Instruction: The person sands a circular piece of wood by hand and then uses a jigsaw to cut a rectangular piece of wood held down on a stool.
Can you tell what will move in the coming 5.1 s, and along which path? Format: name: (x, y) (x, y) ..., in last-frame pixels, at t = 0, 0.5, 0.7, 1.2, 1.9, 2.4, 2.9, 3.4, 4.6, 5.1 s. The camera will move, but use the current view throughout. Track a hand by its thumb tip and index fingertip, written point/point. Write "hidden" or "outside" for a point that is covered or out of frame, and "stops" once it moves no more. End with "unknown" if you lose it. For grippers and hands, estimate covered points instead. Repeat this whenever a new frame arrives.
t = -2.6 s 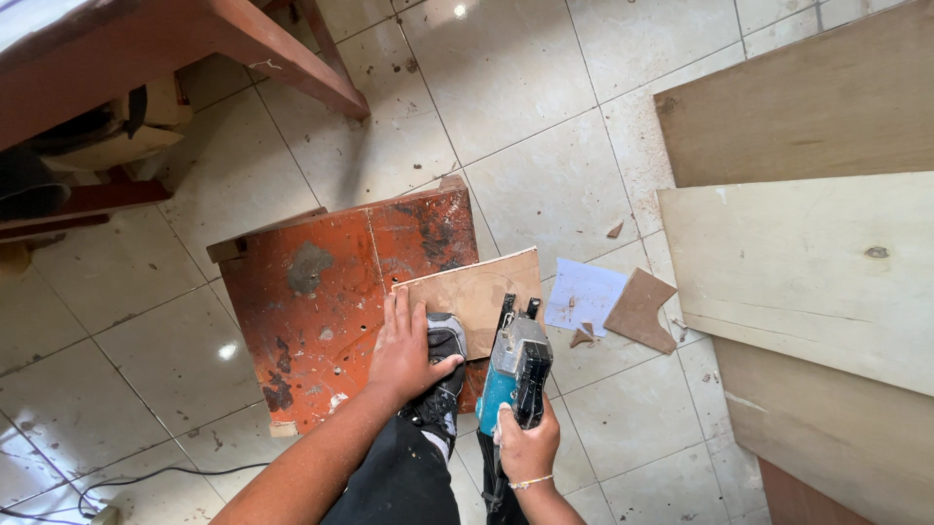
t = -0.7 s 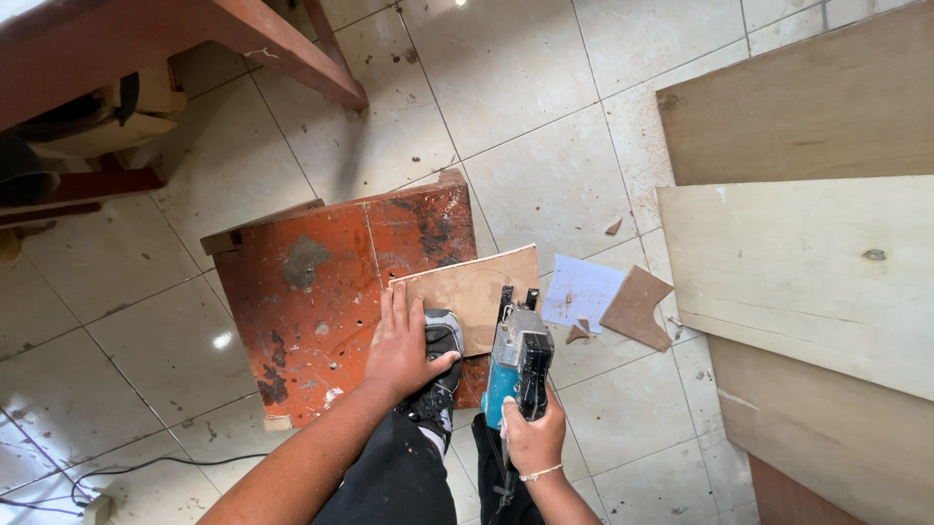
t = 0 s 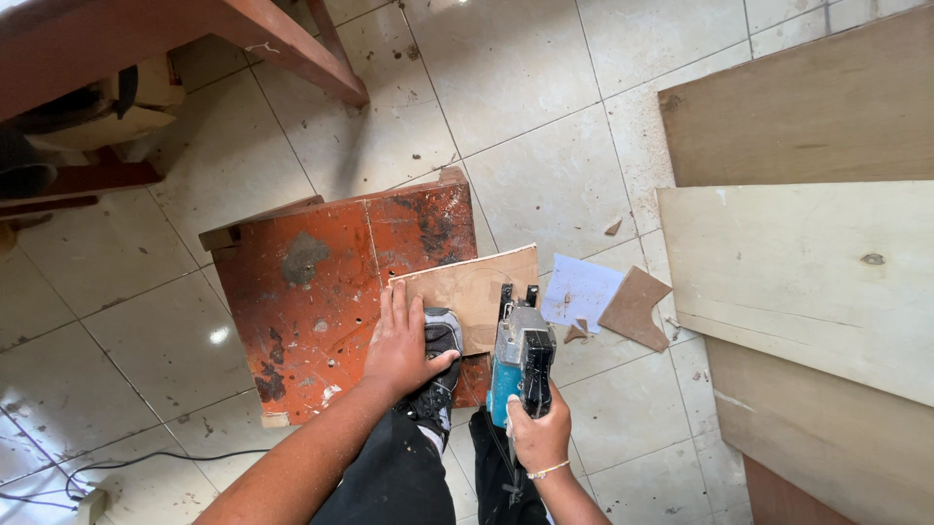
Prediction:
teal and silver jigsaw: (522, 359) (527, 356) (529, 354) (531, 350) (532, 345) (534, 339) (533, 335) (533, 330) (531, 318) (531, 310)
right hand: (516, 397)/(516, 393) (522, 394)/(524, 397) (525, 393)/(527, 394) (528, 389)/(532, 393) (532, 385)/(537, 389) (534, 380)/(539, 384) (532, 374)/(536, 379) (531, 369)/(537, 375) (527, 359)/(532, 355) (526, 354)/(530, 348)

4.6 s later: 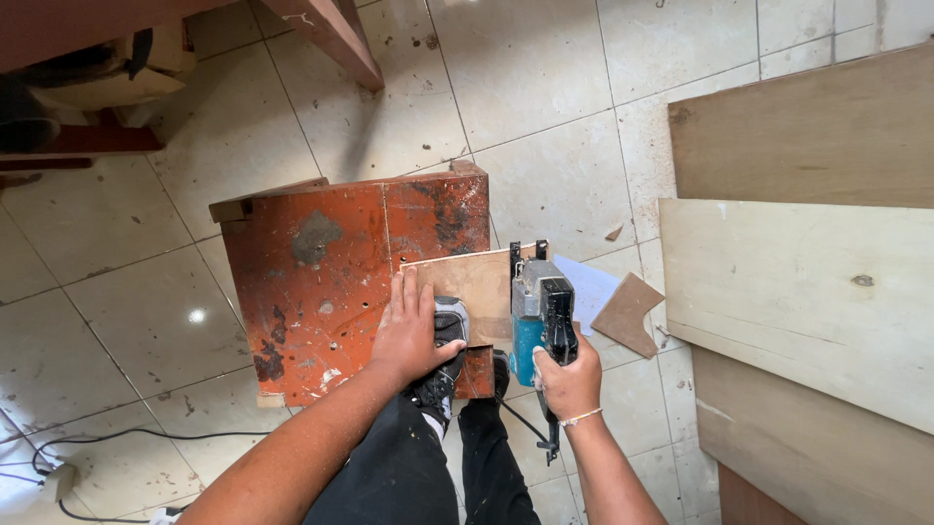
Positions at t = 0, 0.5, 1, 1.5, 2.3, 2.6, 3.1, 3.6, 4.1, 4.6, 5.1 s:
teal and silver jigsaw: (543, 312) (543, 305) (561, 286) (622, 340) (601, 399) (601, 393) (569, 379) (559, 373) (568, 374) (564, 367) (556, 362)
left hand: (463, 351)/(427, 288) (463, 352)/(427, 288) (464, 352)/(428, 289) (463, 350)/(427, 287) (517, 308)/(528, 247) (499, 317)/(512, 268) (462, 327)/(446, 278) (460, 335)/(439, 282) stops
right hand: (536, 352)/(541, 349) (535, 347)/(539, 342) (561, 311)/(564, 299) (615, 375)/(625, 378) (601, 436)/(605, 435) (598, 435)/(603, 430) (566, 422)/(571, 409) (553, 417)/(559, 412) (562, 415)/(567, 404) (560, 412)/(572, 386) (553, 408)/(566, 378)

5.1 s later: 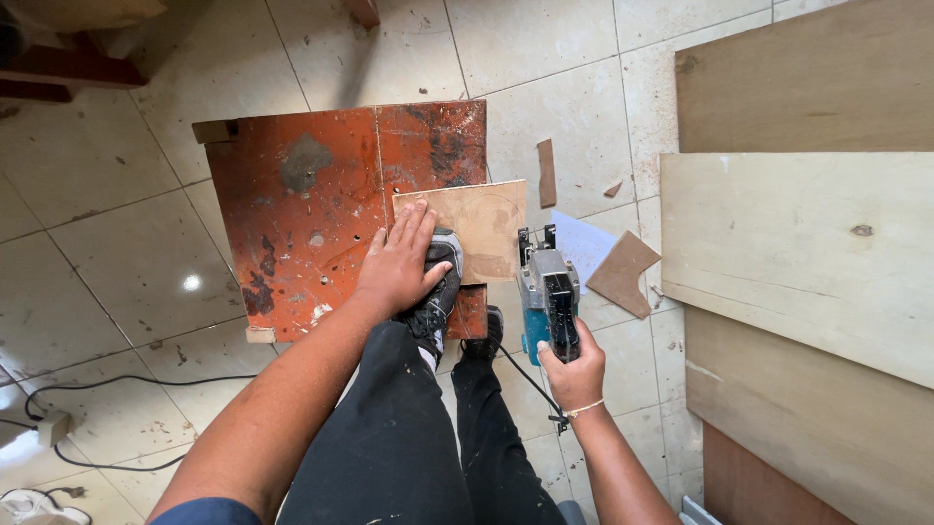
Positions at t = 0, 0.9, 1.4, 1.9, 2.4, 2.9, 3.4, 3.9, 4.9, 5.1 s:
right hand: (544, 345)/(559, 316) (532, 340)/(543, 318) (531, 336)/(535, 325) (534, 334)/(538, 330) (539, 329)/(544, 326) (549, 331)/(554, 326) (554, 330)/(560, 329) stops

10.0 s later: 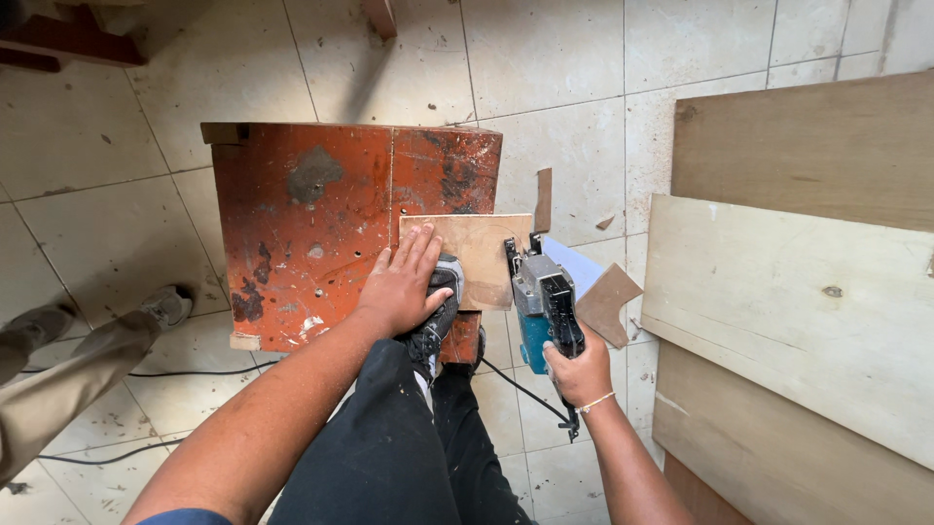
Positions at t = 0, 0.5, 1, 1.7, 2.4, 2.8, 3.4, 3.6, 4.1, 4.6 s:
right hand: (550, 346)/(556, 348) (555, 345)/(562, 346) (555, 344)/(562, 345) (558, 341)/(566, 342) (559, 340)/(566, 342) (560, 339)/(567, 341) (564, 338)/(571, 338) (564, 338)/(570, 337) stops

